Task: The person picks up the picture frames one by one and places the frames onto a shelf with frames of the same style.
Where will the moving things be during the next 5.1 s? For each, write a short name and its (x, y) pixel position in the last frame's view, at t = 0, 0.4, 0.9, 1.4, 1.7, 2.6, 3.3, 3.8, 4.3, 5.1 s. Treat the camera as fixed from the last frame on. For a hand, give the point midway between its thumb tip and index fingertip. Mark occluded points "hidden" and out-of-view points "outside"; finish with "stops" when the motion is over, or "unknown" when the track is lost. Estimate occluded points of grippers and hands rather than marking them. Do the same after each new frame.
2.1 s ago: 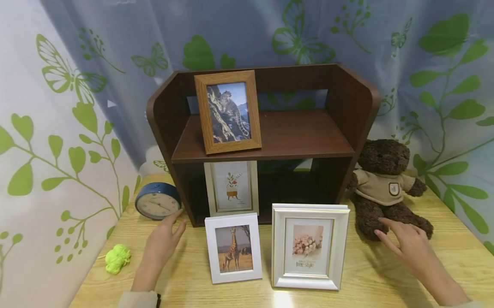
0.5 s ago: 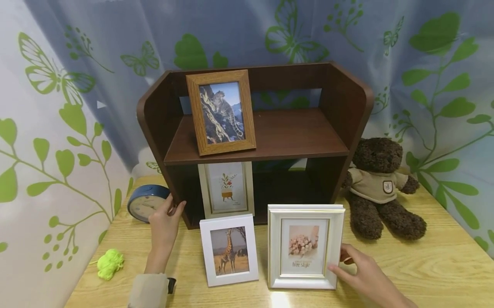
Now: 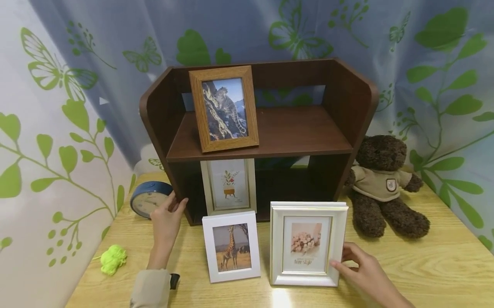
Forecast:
cream picture frame with pink flowers photo: (307, 244) (306, 243) (304, 242) (305, 238) (306, 233) (305, 215) (301, 202) (299, 195) (295, 192) (291, 190)
right hand: (327, 248) (328, 247) (327, 246) (328, 243) (330, 240) (327, 222) (323, 210) (320, 204) (314, 199) (311, 193)

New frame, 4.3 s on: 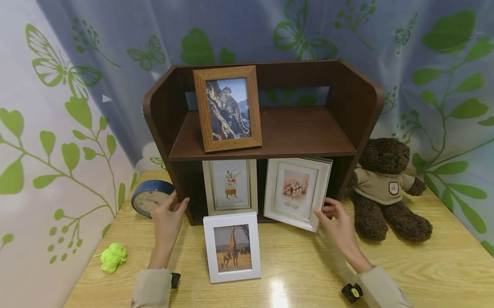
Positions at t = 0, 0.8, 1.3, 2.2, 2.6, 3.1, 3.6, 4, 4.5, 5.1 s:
cream picture frame with pink flowers photo: (296, 193) (293, 191) (291, 188) stops
right hand: (316, 201) (313, 195) (312, 191) (311, 187) (311, 187) (311, 191) (311, 195) (309, 200) (298, 211) (283, 224)

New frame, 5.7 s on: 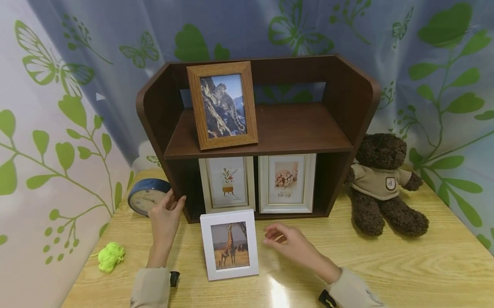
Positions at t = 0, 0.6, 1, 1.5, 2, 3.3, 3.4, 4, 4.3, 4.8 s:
white picture frame with giraffe photo: (229, 245) (229, 245) (229, 245) (229, 245) (229, 244) (243, 240) (244, 239) (254, 228) (260, 221) (271, 203)
right hand: (262, 232) (253, 242) (251, 245) (251, 246) (251, 243) (266, 238) (267, 238) (277, 228) (284, 221) (297, 205)

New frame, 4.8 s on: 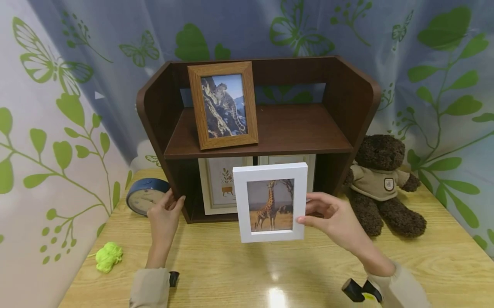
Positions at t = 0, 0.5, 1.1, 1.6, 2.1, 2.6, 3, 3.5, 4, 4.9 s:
white picture frame with giraffe photo: (271, 204) (291, 184) (311, 150) (314, 118) (307, 105) (303, 105) (302, 104) (299, 102) stops
right hand: (297, 205) (314, 190) (337, 163) (338, 133) (330, 117) (324, 116) (322, 111) stops

